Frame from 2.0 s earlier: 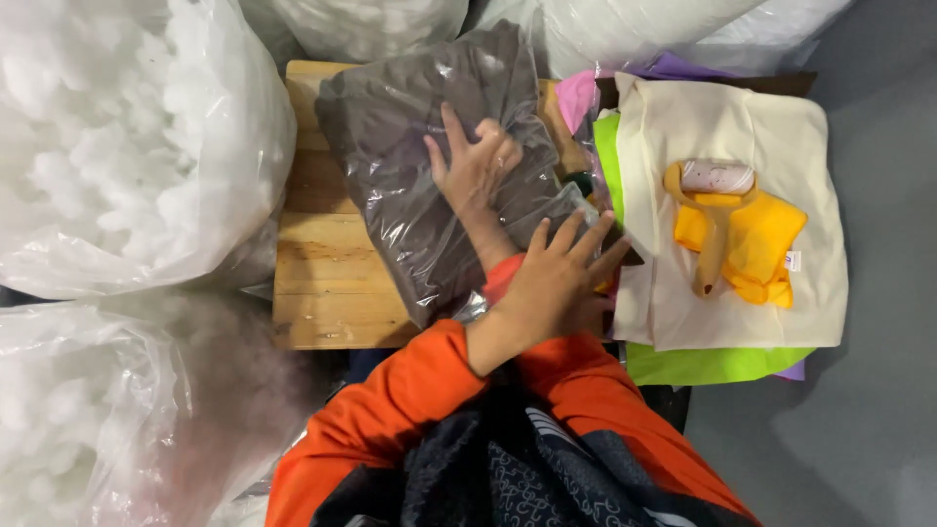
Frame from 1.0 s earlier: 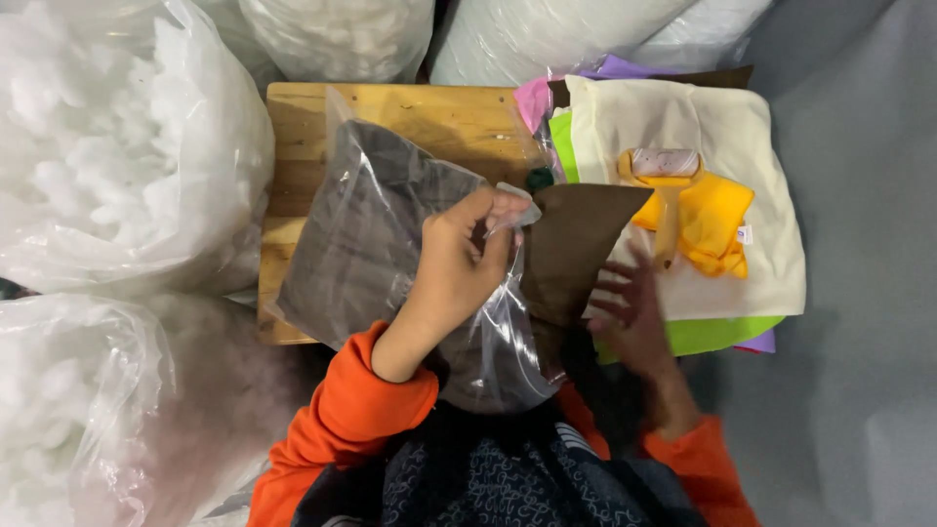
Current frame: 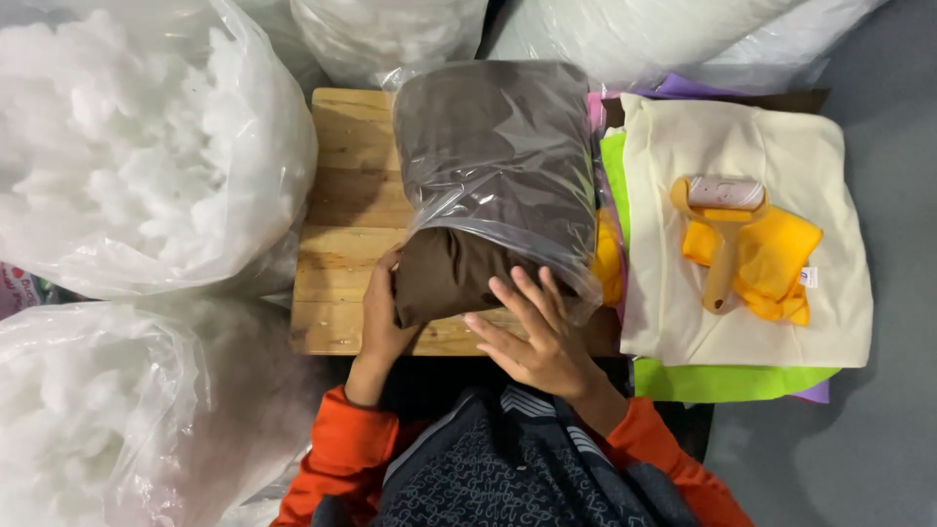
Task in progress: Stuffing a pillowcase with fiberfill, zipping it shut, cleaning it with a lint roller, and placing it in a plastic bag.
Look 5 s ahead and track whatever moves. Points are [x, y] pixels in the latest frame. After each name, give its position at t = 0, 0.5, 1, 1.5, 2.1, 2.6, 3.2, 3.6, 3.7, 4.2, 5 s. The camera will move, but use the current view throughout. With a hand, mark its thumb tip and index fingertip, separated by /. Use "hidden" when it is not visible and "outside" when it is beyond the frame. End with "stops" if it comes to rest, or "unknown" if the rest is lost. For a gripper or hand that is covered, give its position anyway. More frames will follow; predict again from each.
brown pillow: [490, 190] [499, 171] [460, 184] [471, 171] [457, 220] [456, 247] [468, 244] [466, 236] [465, 238] [467, 246] [542, 200]
clear plastic zip bag: [495, 168] [501, 181] [464, 200] [476, 189] [460, 241] [456, 261] [469, 254] [467, 245] [465, 247] [468, 258] [543, 215]
left hand: [427, 304]/[401, 253] [399, 311]/[401, 299] [403, 324]/[378, 282] [457, 319]/[437, 255] [471, 359]/[452, 283] [434, 208]/[410, 140] [462, 162]/[451, 124] [461, 166]/[450, 130] [461, 168]/[449, 133] [447, 172]/[438, 140] [434, 263]/[418, 239]
right hand: [478, 332]/[465, 308] [478, 274]/[452, 248] [466, 375]/[458, 355] [555, 294]/[549, 287] [565, 347]/[555, 344] [565, 245]/[554, 208] [469, 165]/[472, 131] [467, 169]/[470, 137] [466, 171]/[470, 138] [469, 178]/[472, 141] [605, 381]/[641, 235]

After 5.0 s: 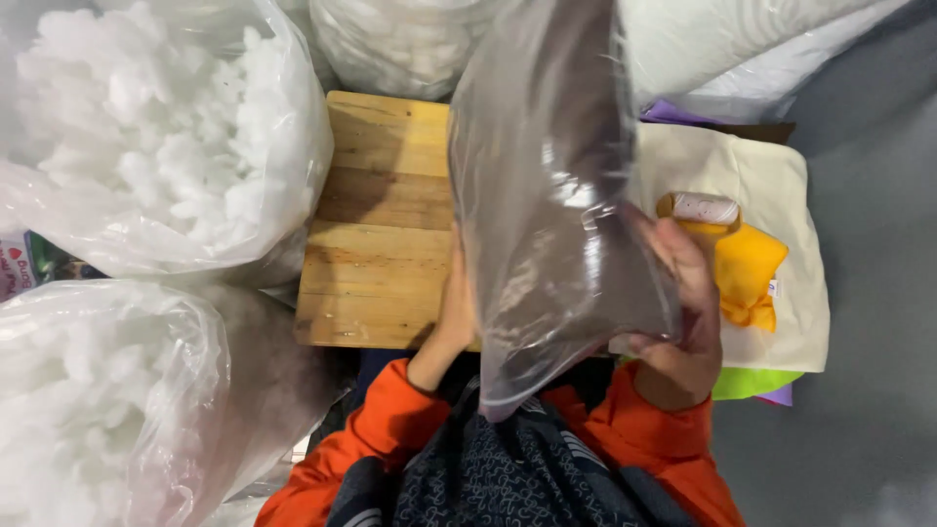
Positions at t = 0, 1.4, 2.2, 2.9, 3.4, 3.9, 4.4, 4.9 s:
brown pillow: [556, 190] [486, 222] [493, 218] [489, 218] [495, 219] [488, 220] [466, 224] [473, 221]
clear plastic zip bag: [556, 205] [489, 231] [496, 228] [492, 228] [496, 229] [488, 233] [466, 237] [472, 235]
left hand: [448, 249]/[430, 229] [476, 175]/[462, 141] [475, 183]/[464, 153] [494, 233]/[478, 192] [472, 239]/[470, 208] [467, 337]/[412, 304] [423, 340]/[367, 282] [455, 321]/[414, 258]
right hand: [618, 341]/[651, 216] [478, 169]/[475, 139] [486, 173]/[484, 137] [497, 211]/[502, 174] [522, 212]/[531, 170] [600, 285]/[616, 257] [575, 291]/[576, 265] [553, 288]/[563, 252]

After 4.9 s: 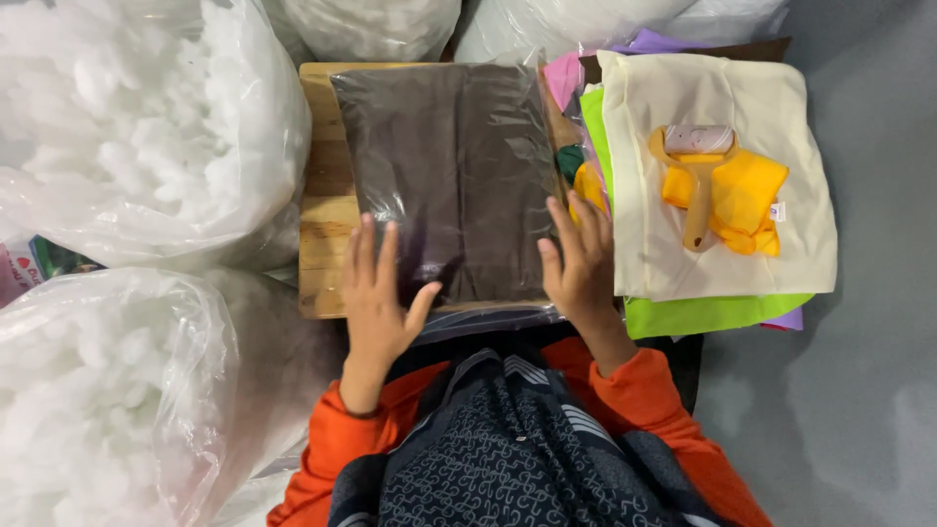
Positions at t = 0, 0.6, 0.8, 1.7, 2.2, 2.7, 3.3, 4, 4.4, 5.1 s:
brown pillow: [451, 183] [457, 180] [456, 184] [449, 173] [447, 179] [454, 179] [439, 135] [500, 181] [502, 178] [511, 179]
clear plastic zip bag: [452, 198] [458, 192] [457, 195] [451, 181] [448, 186] [454, 189] [445, 146] [502, 191] [503, 188] [513, 194]
left hand: [445, 285]/[395, 226] [474, 256]/[452, 210] [477, 257]/[453, 211] [452, 159]/[445, 125] [449, 158]/[442, 129] [451, 161]/[437, 129] [393, 279]/[398, 245] [497, 233]/[476, 185] [499, 234]/[482, 192] [448, 254]/[416, 216]
right hand: [539, 241]/[546, 204] [471, 246]/[465, 205] [475, 246]/[468, 208] [460, 162]/[454, 129] [458, 162]/[452, 131] [552, 242]/[564, 206] [547, 311]/[510, 271] [499, 220]/[514, 171] [494, 222]/[506, 176] [692, 215]/[708, 195]

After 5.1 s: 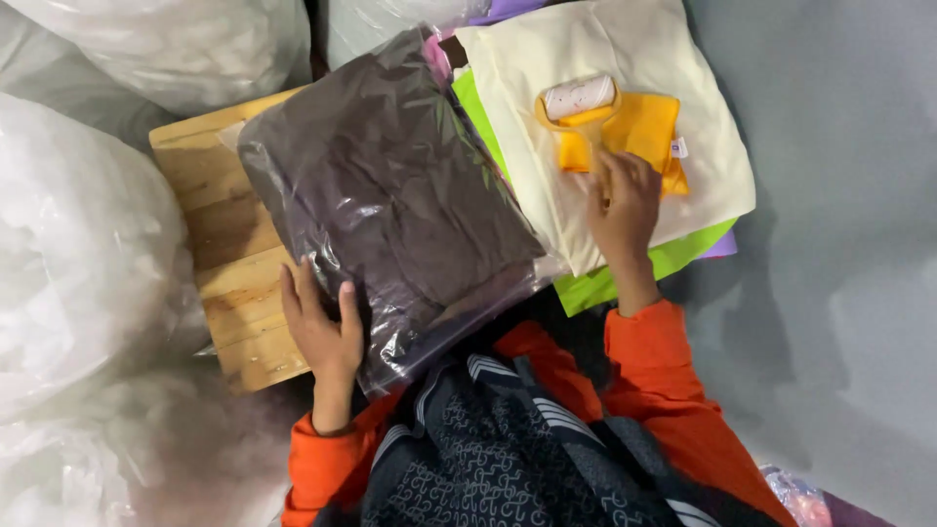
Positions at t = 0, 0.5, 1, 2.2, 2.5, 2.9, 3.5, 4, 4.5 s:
brown pillow: [388, 198] [372, 197] [372, 197] [343, 195] [346, 206] [345, 209] [337, 203] [338, 195] [346, 195]
clear plastic zip bag: [395, 212] [377, 214] [377, 214] [342, 200] [350, 218] [347, 221] [340, 215] [345, 208] [351, 206]
yellow cloth: [637, 136] [624, 134] [675, 85] [365, 285] [394, 171] [385, 158] [358, 92] [340, 74] [409, 137]
left hand: [353, 288]/[308, 260] [315, 279]/[253, 254] [418, 277]/[353, 237] [348, 298]/[283, 281] [369, 292]/[304, 270] [389, 297]/[298, 255] [389, 294]/[296, 263] [392, 299]/[302, 267] [389, 302]/[301, 269]
right hand: [588, 178]/[596, 154] [626, 155]/[656, 116] [746, 69]/[728, 58] [362, 294]/[329, 265] [390, 160]/[370, 129] [396, 154]/[360, 120] [372, 101]/[340, 60] [322, 56]/[326, 39] [417, 144]/[408, 116]

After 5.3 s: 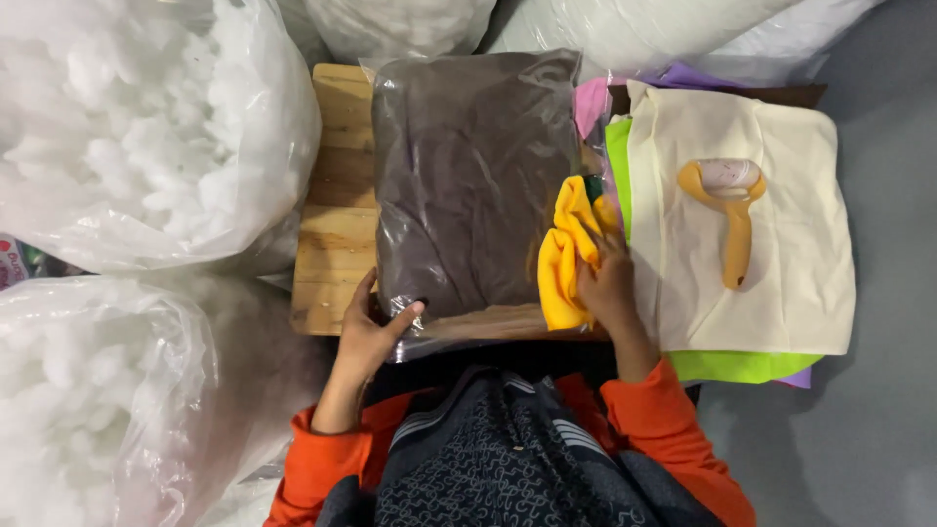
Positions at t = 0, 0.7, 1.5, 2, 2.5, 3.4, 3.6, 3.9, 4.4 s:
brown pillow: [476, 187] [515, 236] [476, 218] [477, 213] [491, 220] [495, 216] [494, 225] [490, 225] [482, 268]
clear plastic zip bag: [476, 203] [509, 248] [475, 229] [477, 224] [489, 230] [492, 232] [492, 240] [489, 239] [480, 281]
yellow cloth: [570, 252] [685, 295] [556, 154] [532, 125] [481, 139] [662, 234] [671, 241] stops
left hand: [424, 309]/[367, 265] [543, 376]/[539, 277] [507, 316]/[449, 254] [508, 317]/[453, 257] [467, 273]/[416, 225] [404, 291]/[381, 272] [401, 310]/[391, 296] [414, 332]/[396, 318] [390, 325]/[372, 300]
right hand: [580, 255]/[580, 228] [694, 289]/[707, 273] [559, 174]/[550, 127] [535, 130]/[527, 98] [494, 144]/[483, 124] [673, 243]/[690, 202] [627, 296]/[636, 268] [575, 287]/[610, 256] [558, 317]/[579, 276]

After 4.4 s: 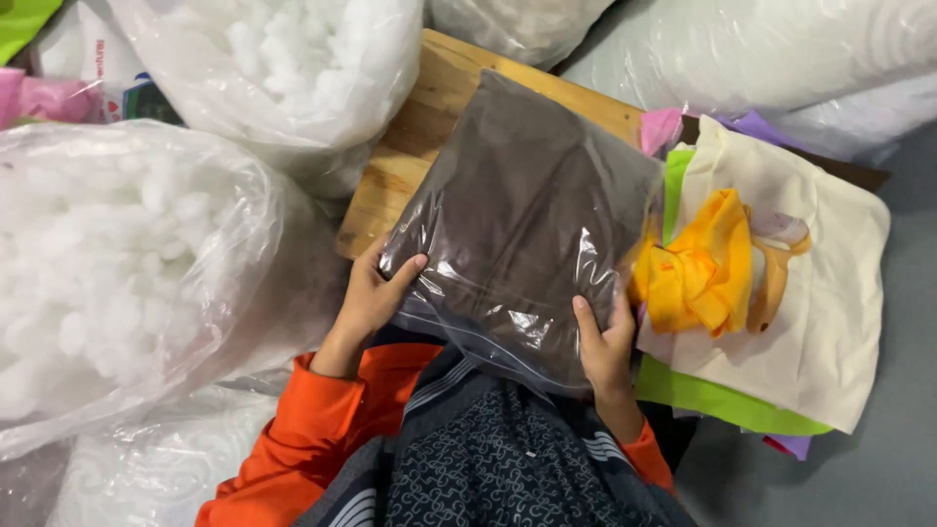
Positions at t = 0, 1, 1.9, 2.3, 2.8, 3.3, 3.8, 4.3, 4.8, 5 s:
brown pillow: [527, 227] outside [147, 453] hidden hidden hidden hidden hidden hidden hidden
clear plastic zip bag: [523, 237] outside [131, 463] hidden hidden hidden hidden hidden hidden hidden
yellow cloth: [700, 268] [700, 268] [700, 268] [700, 268] [712, 260] [779, 298] [843, 309] [799, 268] [763, 247] [763, 247]
lint roller: [776, 259] [776, 259] [776, 259] [776, 259] [782, 238] [804, 238] [905, 300] [824, 264] stops
cream pillowcase: [769, 275] [769, 275] [769, 275] [769, 275] [790, 280] [768, 269] [645, 193] [587, 205] [577, 208] [626, 104]
left hand: [430, 256]/[419, 231] outside [189, 468]/[135, 492] [427, 322]/[410, 302] [685, 207]/[702, 197] [730, 226]/[745, 191] [540, 110]/[538, 54] [486, 238]/[469, 238] [423, 142]/[429, 129] [407, 20]/outside
right hand: [582, 296]/[612, 264] outside [331, 375]/[305, 361] [637, 289]/[643, 267] [709, 259]/[750, 254] [782, 299]/[798, 294] [839, 317]/[856, 323] [708, 292]/[735, 292] [758, 214]/[776, 197] [893, 123]/[915, 98]

